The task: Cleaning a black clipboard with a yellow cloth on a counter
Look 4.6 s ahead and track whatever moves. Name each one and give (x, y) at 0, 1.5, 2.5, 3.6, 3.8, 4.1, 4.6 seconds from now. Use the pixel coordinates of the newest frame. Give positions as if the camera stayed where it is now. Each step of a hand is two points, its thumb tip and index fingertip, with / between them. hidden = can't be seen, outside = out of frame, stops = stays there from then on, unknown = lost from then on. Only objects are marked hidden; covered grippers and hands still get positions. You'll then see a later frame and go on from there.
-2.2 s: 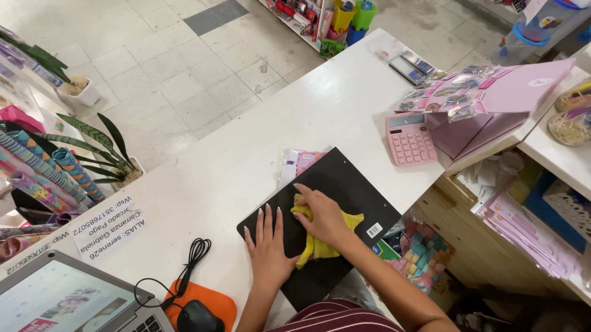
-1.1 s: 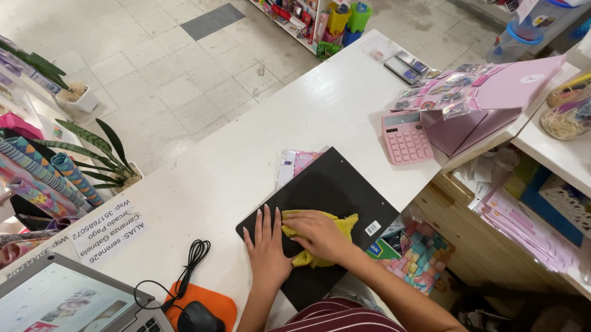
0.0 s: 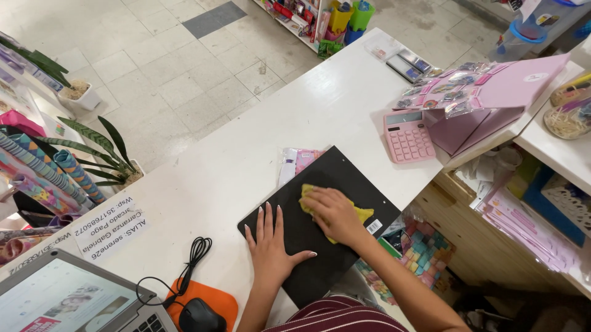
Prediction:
black clipboard: (319, 226) (318, 226) (312, 225) (245, 223) (250, 217) (256, 216) (264, 214)
yellow cloth: (331, 213) (335, 204) (326, 220) (273, 237) (275, 236) (287, 228) (287, 227)
left hand: (316, 252)/(278, 208) (316, 252)/(277, 208) (269, 222)/(246, 212) (225, 263)/(226, 269) (230, 262)/(224, 262) (244, 256)/(238, 254) (244, 254)/(230, 252)
right hand: (313, 211)/(303, 200) (319, 203)/(308, 189) (307, 229)/(294, 221) (264, 245)/(249, 238) (261, 244)/(249, 237) (272, 234)/(260, 223) (268, 234)/(258, 222)

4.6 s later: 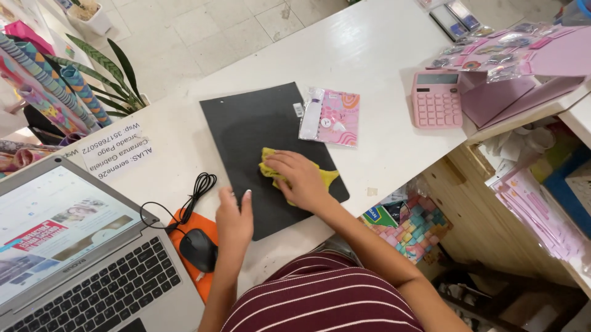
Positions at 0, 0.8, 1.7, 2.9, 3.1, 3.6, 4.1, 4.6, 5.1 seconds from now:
black clipboard: (272, 158) (295, 170) (300, 167) (298, 162) (297, 160) (310, 146) (320, 161) (323, 157) (325, 156)
yellow cloth: (294, 172) (329, 148) (336, 158) (330, 154) (309, 165) (320, 155) (324, 168) (317, 159) (324, 161)
left hand: (248, 193)/(234, 190) (298, 213)/(266, 169) (302, 213)/(254, 166) (304, 204)/(253, 165) (303, 197)/(251, 166) (299, 200)/(288, 177) (291, 195)/(267, 166) (299, 202)/(269, 166) (302, 200)/(265, 163)
right hand: (274, 177)/(265, 163) (312, 142)/(305, 130) (320, 158)/(311, 146) (307, 146)/(306, 142) (280, 174)/(277, 168) (293, 154)/(288, 150) (295, 169)/(289, 162) (288, 156)/(285, 151) (300, 154)/(293, 147)

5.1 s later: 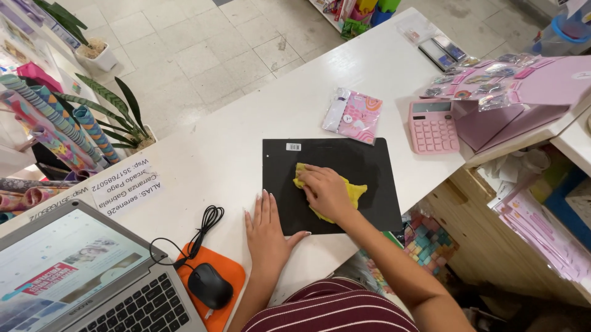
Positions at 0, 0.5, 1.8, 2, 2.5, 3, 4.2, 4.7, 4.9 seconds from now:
black clipboard: (330, 186) (331, 185) (338, 183) (338, 184) (338, 184) (338, 185) (341, 186) stops
yellow cloth: (329, 192) (332, 189) (340, 189) (327, 204) (325, 194) (321, 186) (337, 181) (325, 206) (316, 198)
left hand: (309, 230)/(271, 195) (311, 231)/(272, 196) (298, 229)/(284, 202) (294, 232)/(282, 201) (296, 233)/(281, 203) (298, 236)/(283, 205) (301, 240)/(285, 209) (305, 243)/(284, 204) (307, 246)/(285, 207)
right hand: (305, 185)/(299, 179) (304, 189)/(301, 181) (316, 186)/(311, 181) (298, 213)/(295, 210) (296, 199)/(293, 196) (297, 177)/(290, 170) (319, 165)/(313, 159) (301, 207)/(292, 203) (287, 194)/(282, 190)

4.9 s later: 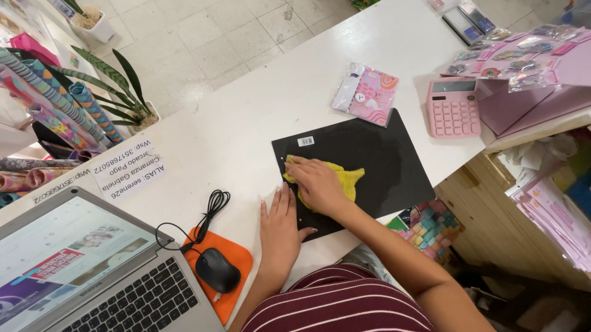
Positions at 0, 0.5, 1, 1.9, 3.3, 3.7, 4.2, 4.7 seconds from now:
black clipboard: (352, 174) (354, 175) (353, 175) (352, 174) (340, 191) stops
yellow cloth: (325, 183) (313, 178) (312, 173) (314, 171) (352, 166) (359, 165) (355, 175) (349, 180)
left hand: (314, 232)/(292, 192) (314, 234)/(294, 193) (314, 229)/(291, 188) (314, 227)/(289, 187) (317, 216)/(273, 174) (315, 214)/(280, 177) stops
right hand: (294, 179)/(289, 174) (285, 177)/(283, 176) (284, 178)/(282, 177) (282, 181)/(277, 174) (315, 158)/(313, 158) (338, 159)/(322, 147) (330, 169)/(318, 163) (315, 187)/(307, 182)

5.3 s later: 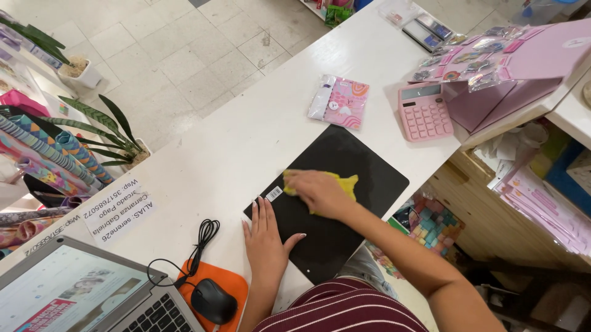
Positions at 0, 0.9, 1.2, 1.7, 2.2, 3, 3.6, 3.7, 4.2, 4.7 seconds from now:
black clipboard: (326, 203) (328, 203) (328, 205) (316, 201) (318, 206) (294, 180) outside outside outside outside
yellow cloth: (323, 190) (384, 189) (361, 210) (362, 198) (382, 172) (382, 172) (382, 172) (382, 172) hidden hidden
left hand: (304, 233)/(266, 201) (305, 234)/(269, 203) (302, 235)/(268, 203) (348, 278)/(320, 222) (336, 276)/(334, 236) (327, 260)/(322, 250) outside outside outside outside
right hand: (300, 186)/(291, 185) (355, 175)/(353, 168) (330, 207)/(324, 199) (327, 191)/(323, 185) (344, 168)/(341, 151) (339, 199)/(311, 191) outside outside outside outside

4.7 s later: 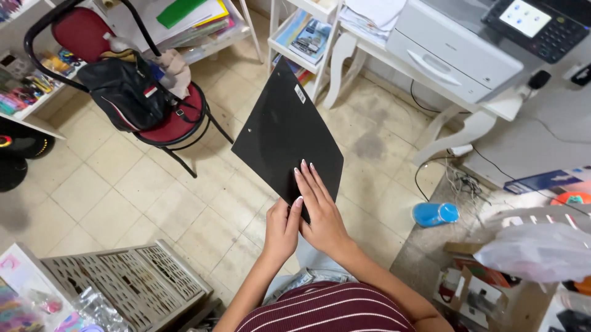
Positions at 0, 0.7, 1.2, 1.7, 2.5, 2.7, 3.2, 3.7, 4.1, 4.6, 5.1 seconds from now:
black clipboard: (289, 138) outside outside outside outside outside outside outside outside outside outside
left hand: (296, 198)/(301, 208) (231, 28)/(239, 25) outside outside outside outside outside outside outside outside outside
right hand: (298, 207)/(295, 171) (250, 41)/outside outside outside outside outside outside outside outside outside outside

